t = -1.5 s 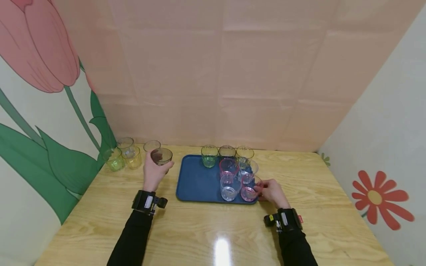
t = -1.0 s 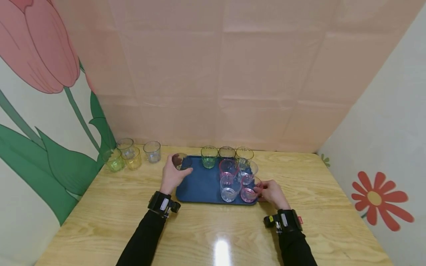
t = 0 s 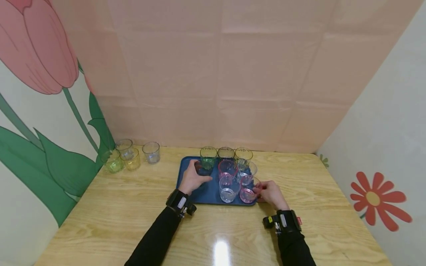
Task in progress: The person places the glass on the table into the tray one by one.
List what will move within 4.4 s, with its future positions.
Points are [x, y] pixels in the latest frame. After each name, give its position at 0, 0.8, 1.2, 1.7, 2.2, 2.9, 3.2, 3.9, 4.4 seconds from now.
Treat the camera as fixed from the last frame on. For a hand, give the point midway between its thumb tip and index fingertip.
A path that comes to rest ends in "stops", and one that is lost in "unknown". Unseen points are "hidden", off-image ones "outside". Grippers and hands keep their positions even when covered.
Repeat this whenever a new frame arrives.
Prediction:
left hand: [216, 169] [220, 168] [220, 169] [220, 168] [216, 170] [177, 157] [168, 156] [162, 151] [161, 150]

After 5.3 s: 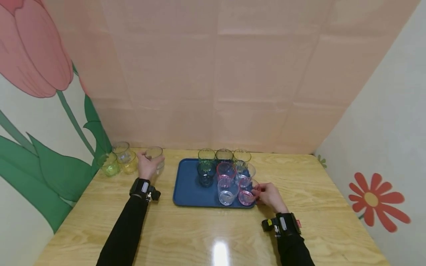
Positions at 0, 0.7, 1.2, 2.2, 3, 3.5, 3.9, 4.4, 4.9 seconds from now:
clear gray-tinted glass: [155, 159] [158, 167] [170, 169] [182, 176] [193, 185] [197, 189] [201, 190] [204, 190] [206, 191]
left hand: [165, 154] [171, 162] [184, 165] [197, 172] [209, 184] [213, 190] [215, 191] [218, 193] [219, 193]

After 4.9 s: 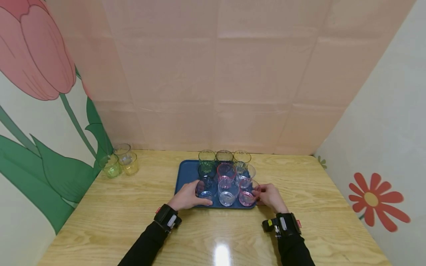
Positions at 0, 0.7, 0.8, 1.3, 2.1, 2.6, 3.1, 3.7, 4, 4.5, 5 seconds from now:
yellow glass: [128, 164] [128, 164] [128, 164] [128, 164] [128, 164] [128, 164] [130, 162] [132, 160] [134, 160] [143, 161] [162, 159]
left hand: [219, 193] [214, 193] [211, 192] [193, 174] [145, 163] [139, 162] [140, 162] [142, 160] [145, 159] [156, 158] [175, 156]

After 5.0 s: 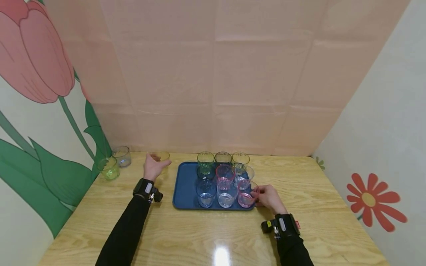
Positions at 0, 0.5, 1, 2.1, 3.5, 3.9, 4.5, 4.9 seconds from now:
yellow glass: [161, 161] [177, 160] [181, 160] [187, 162] stops
left hand: [174, 158] [191, 155] [195, 155] [200, 158] [201, 158] [202, 159] [199, 160] [191, 161]

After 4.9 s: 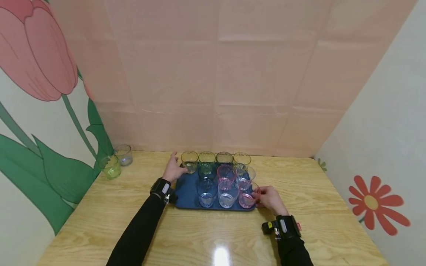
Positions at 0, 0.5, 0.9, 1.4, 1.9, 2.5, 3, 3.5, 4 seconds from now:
left hand: [192, 160] [173, 160] [159, 161] [143, 157] [133, 153] [123, 158] [121, 161] [122, 163] [125, 162]

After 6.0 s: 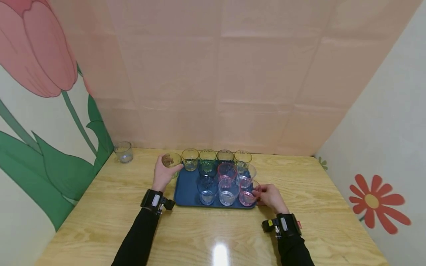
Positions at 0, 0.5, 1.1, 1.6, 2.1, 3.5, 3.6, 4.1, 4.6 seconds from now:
lime green glass: [172, 164] [179, 167] [187, 173] stops
left hand: [187, 159] [194, 161] [200, 168] [201, 170] [202, 171] [201, 170] [201, 170] [196, 171] [181, 163]

